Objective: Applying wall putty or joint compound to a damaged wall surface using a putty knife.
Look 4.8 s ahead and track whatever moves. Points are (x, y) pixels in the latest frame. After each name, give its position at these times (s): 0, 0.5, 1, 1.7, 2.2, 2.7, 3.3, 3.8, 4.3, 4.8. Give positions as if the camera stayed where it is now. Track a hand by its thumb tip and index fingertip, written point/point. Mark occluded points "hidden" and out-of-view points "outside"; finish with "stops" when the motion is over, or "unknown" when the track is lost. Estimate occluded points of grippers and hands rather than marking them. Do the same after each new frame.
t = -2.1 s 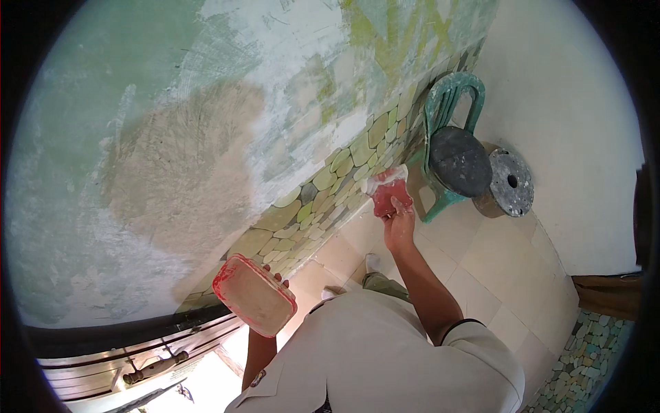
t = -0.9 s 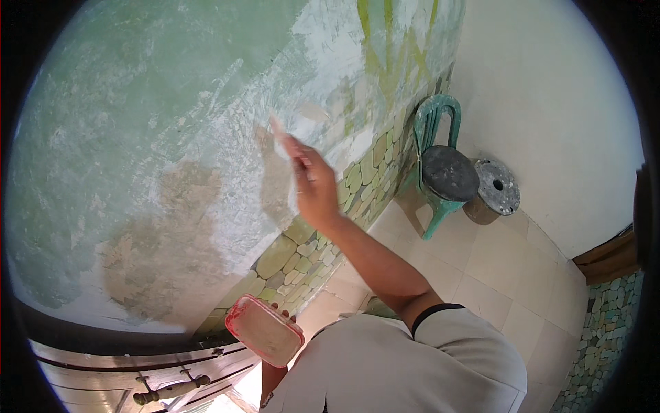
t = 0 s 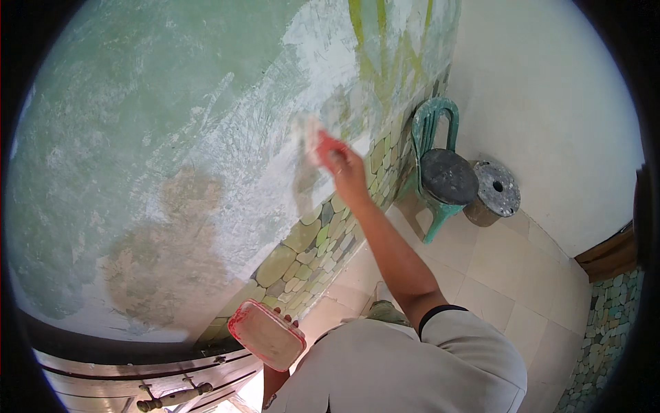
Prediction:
red plastic putty scraper: (324, 147) (274, 170) (329, 143) (296, 177) (338, 156) (361, 173) (371, 162) (339, 187) (338, 183) (361, 172)
red rectangular putty tub: (266, 335) (276, 327) (277, 328) (275, 329) (270, 333) (268, 327) (274, 314) (273, 312) (273, 319) (271, 321)
left hand: (255, 330)/(263, 322) (265, 320)/(285, 305) (260, 325)/(286, 305) (267, 320)/(288, 308) (256, 324)/(280, 309) (245, 322)/(271, 300) (251, 309)/(279, 287) (249, 305)/(276, 286) (251, 310)/(276, 291) (252, 315)/(275, 294)
right hand: (331, 149)/(321, 140) (287, 188)/(281, 166) (331, 155)/(329, 145) (301, 195)/(299, 175) (342, 161)/(338, 155) (362, 178)/(357, 169) (377, 169)/(374, 160) (347, 194)/(340, 188) (347, 195)/(344, 184) (365, 174)/(360, 169)

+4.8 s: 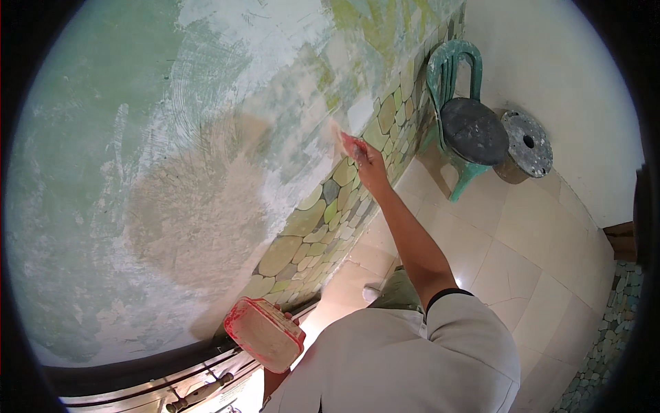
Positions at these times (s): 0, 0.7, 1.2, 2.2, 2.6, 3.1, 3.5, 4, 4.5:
red plastic putty scraper: (348, 144) (347, 149) (322, 182) (308, 195) (298, 191) (319, 181) (323, 181) (317, 193) (287, 201)
red rectangular putty tub: (264, 335) (264, 339) (264, 342) (264, 342) (265, 343) (265, 348) (266, 348) (268, 350) (266, 345)
left hand: (244, 332)/(265, 305) (242, 333)/(264, 310) (238, 339)/(262, 312) (240, 341)/(267, 314) (242, 342)/(266, 314) (242, 341)/(264, 319) (242, 345)/(264, 322) (250, 346)/(268, 326) (249, 340)/(271, 320)
right hand: (352, 146)/(347, 139) (346, 162)/(343, 149) (322, 193)/(314, 183) (315, 199)/(309, 190) (308, 203)/(305, 188) (321, 187)/(315, 178) (326, 196)/(320, 183) (314, 207)/(309, 193) (293, 215)/(285, 199)

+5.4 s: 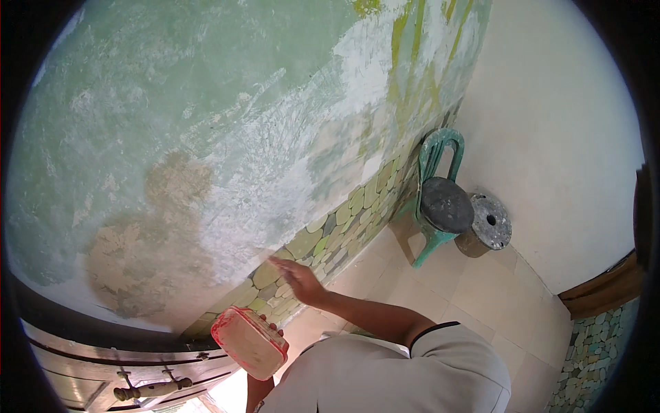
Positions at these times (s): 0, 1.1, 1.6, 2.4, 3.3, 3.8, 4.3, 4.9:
red plastic putty scraper: (272, 259) (344, 255) (387, 243) (385, 276) (384, 288) (383, 279) (378, 255) (359, 252)
red rectangular putty tub: (250, 343) (271, 331) (318, 310) (353, 301) (344, 303) (340, 298) (332, 305) (275, 328)
left hand: (235, 336)/(257, 318) (255, 329)/(278, 308) (296, 307)/(321, 285) (305, 321)/(330, 272) (306, 327)/(313, 282) (310, 326)/(313, 285) (301, 317)/(308, 286) (243, 332)/(256, 308)
right hand: (283, 268)/(274, 256) (352, 253)/(344, 249) (403, 244)/(392, 234) (397, 275)/(382, 270) (400, 289)/(390, 290) (399, 277)/(385, 274) (398, 255)/(383, 248) (362, 259)/(360, 249)

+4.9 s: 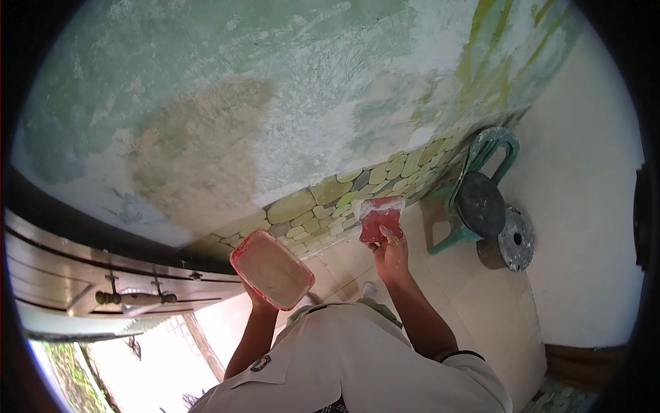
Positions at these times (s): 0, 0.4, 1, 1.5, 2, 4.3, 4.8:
red plastic putty scraper: (381, 219) (366, 169) (324, 171) (355, 140) (381, 115) (354, 152) (357, 151)
red rectangular putty tub: (272, 269) (247, 272) hidden hidden (236, 275) hidden hidden
left hand: (239, 265)/(259, 244) (218, 268)/(238, 246) unknown
right hand: (381, 226)/(383, 216) (359, 167)/(371, 158) (331, 186)/(336, 170) (354, 153)/(356, 144) (374, 124)/(376, 111) (347, 166)/(348, 153) (359, 167)/(359, 153)

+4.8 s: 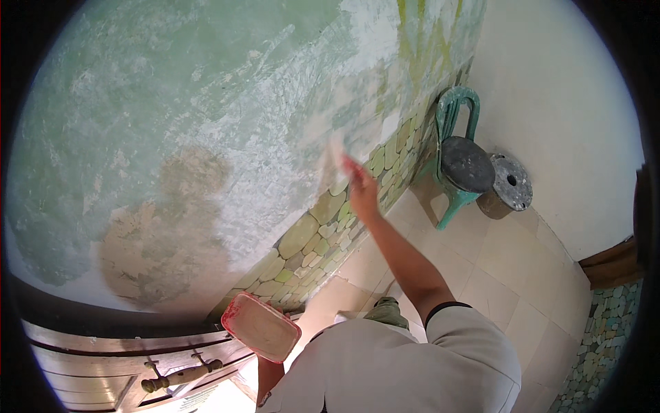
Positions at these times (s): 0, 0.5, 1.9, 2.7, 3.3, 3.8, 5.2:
red plastic putty scraper: (343, 160) (310, 193) (315, 189) (283, 221) (283, 238) (318, 198) (331, 264)
red rectangular putty tub: hidden hidden (261, 326) (263, 325) (267, 326) (258, 333) (282, 322)
right hand: (351, 173)/(346, 161) (324, 199)/(315, 190) (318, 202)/(316, 186) (292, 232)/(286, 215) (287, 240)/(279, 229) (315, 209)/(311, 195) (343, 254)/(334, 251)

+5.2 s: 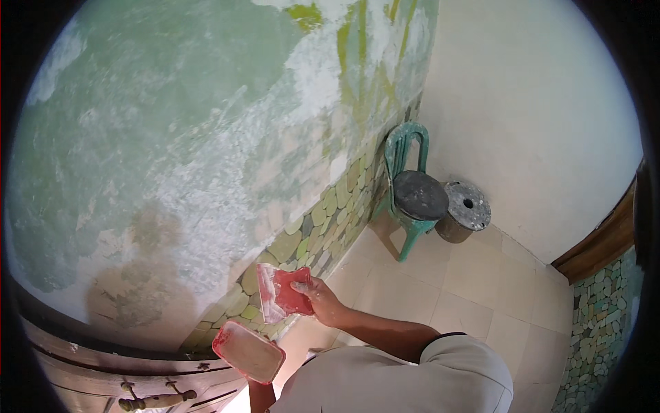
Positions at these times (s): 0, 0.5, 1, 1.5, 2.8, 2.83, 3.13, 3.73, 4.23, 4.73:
red plastic putty scraper: (284, 291) (365, 289) (395, 304) (385, 315) (398, 318) (398, 316) (394, 295) (337, 289) (314, 298) (320, 293)
red rectangular putty tub: (249, 352) (312, 330) (344, 325) (357, 330) (348, 329) (348, 329) (341, 331) (262, 359) (233, 361) (227, 362)
left hand: (235, 361)/(252, 334) (284, 330)/(294, 301) (296, 333)/(316, 299) (307, 352)/(325, 308) unknown
right hand: (294, 281)/(286, 280) (379, 296)/(368, 277) (412, 306)/(393, 295) (407, 316)/(394, 308) (417, 319)/(405, 315) (416, 315)/(403, 311) (413, 295)/(401, 286) (347, 294)/(342, 283) (321, 303)/(319, 294) (324, 297)/(324, 290)

